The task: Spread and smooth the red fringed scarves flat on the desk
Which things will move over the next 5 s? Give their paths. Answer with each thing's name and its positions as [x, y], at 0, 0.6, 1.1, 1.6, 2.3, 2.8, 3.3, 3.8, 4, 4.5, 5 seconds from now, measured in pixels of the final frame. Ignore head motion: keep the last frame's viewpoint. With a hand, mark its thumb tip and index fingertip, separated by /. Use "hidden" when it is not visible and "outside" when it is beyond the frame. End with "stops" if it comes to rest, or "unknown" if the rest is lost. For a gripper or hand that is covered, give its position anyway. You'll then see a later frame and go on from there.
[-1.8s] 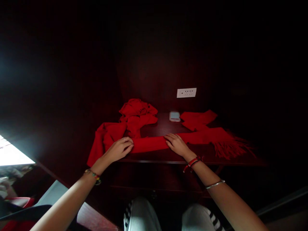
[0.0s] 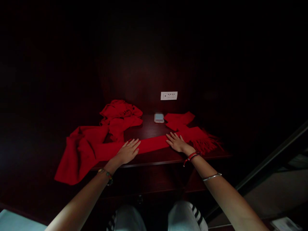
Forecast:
long red fringed scarf: [150, 144] [146, 145] [152, 144] [154, 144] [153, 139] [155, 136] [175, 125] [184, 135] [186, 136] [177, 135] [152, 147]
left hand: [138, 150]/[141, 142] [141, 147]/[142, 140] [141, 149]/[141, 142] [150, 141]/[150, 139] [157, 132]/[160, 129] unknown
right hand: [165, 141]/[165, 135] [155, 147]/[153, 139] [169, 140]/[170, 134] [163, 149]/[159, 147] [164, 144]/[160, 139] [167, 139]/[163, 134] [200, 120]/[196, 118] [207, 133]/[204, 133] [206, 134]/[204, 134] [191, 134]/[190, 127] [191, 135]/[190, 132]

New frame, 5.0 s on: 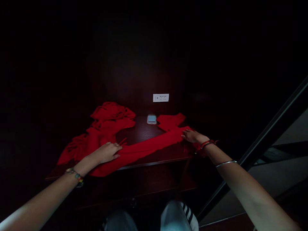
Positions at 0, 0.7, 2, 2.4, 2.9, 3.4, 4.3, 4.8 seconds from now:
long red fringed scarf: [144, 148] [141, 150] [142, 142] [143, 145] stops
left hand: [119, 155]/[121, 152] [122, 166]/[126, 157] [126, 144]/[128, 144] [126, 151]/[128, 151] [116, 151]/[125, 150] [120, 146]/[123, 145] [112, 153]/[124, 154] [139, 140]/[140, 137]
right hand: [181, 135]/[181, 132] [159, 150]/[153, 148] [156, 144]/[155, 144] [161, 144]/[159, 144] [167, 145]/[159, 143] [165, 144]/[160, 141] [169, 145]/[162, 143] [144, 144]/[144, 138]

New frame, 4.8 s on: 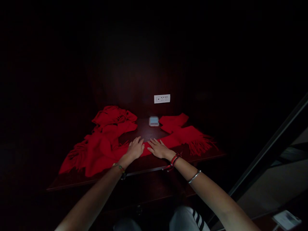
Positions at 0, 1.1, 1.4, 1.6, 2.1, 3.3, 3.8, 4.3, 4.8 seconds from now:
left hand: [142, 144]/[142, 140] [142, 149]/[140, 142] [135, 154]/[135, 146] [136, 152]/[137, 144] [140, 151]/[142, 144] [141, 152]/[141, 144] [144, 145]/[144, 145] [143, 144]/[141, 145] [142, 141]/[145, 138]
right hand: [147, 148]/[147, 141] [149, 150]/[148, 142] [151, 151]/[151, 144] [152, 150]/[151, 143] [149, 147]/[151, 140] [155, 150]/[152, 144] [151, 156]/[148, 155] [150, 157]/[147, 157] [151, 149]/[149, 147]

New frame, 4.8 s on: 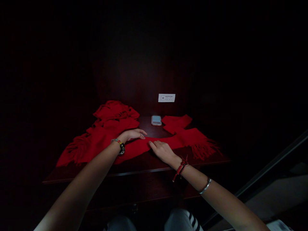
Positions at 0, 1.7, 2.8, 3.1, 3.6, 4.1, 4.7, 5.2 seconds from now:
long red fringed scarf: [142, 146] [178, 133] [177, 137] [179, 138] [172, 134] [167, 135] [168, 139] [170, 141]
left hand: [144, 139]/[148, 136] [190, 121]/[192, 120] [192, 123]/[194, 119] [192, 127]/[194, 124] [167, 138]/[172, 134] [162, 139]/[163, 138] [164, 137]/[165, 134] [167, 152]/[167, 146]
right hand: [154, 148]/[151, 146] [199, 130]/[198, 126] [206, 134]/[200, 127] [205, 138]/[199, 132] [206, 138]/[199, 133] [206, 136]/[199, 133] stops

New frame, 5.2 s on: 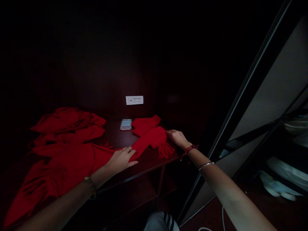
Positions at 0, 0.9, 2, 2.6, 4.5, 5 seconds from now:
long red fringed scarf: [138, 147] [134, 147] [139, 142] [130, 151] [130, 151] [113, 162]
left hand: [135, 159]/[135, 153] [112, 157]/[131, 153] [145, 153]/[145, 147] [150, 148]/[151, 141] [127, 151]/[128, 144] [63, 177]/[66, 164]
right hand: [169, 135]/[166, 134] [172, 136]/[169, 135] [169, 136]/[165, 132] [166, 138]/[162, 136] [148, 137]/[148, 131] [118, 162]/[116, 153]

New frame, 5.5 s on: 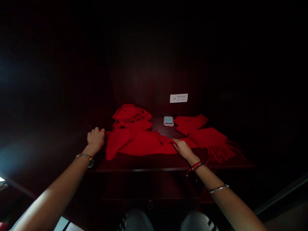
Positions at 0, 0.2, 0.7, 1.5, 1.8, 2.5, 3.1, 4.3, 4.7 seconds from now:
long red fringed scarf: [159, 145] [158, 145] [162, 145] [161, 145] [161, 146] [162, 148] [172, 147] stops
left hand: [103, 134]/[104, 131] [130, 137]/[133, 128] [153, 138]/[155, 136] [143, 142]/[147, 136] [143, 143]/[150, 139] [147, 153]/[151, 150] [170, 150]/[170, 143] [166, 147]/[165, 140] [167, 152]/[165, 142]

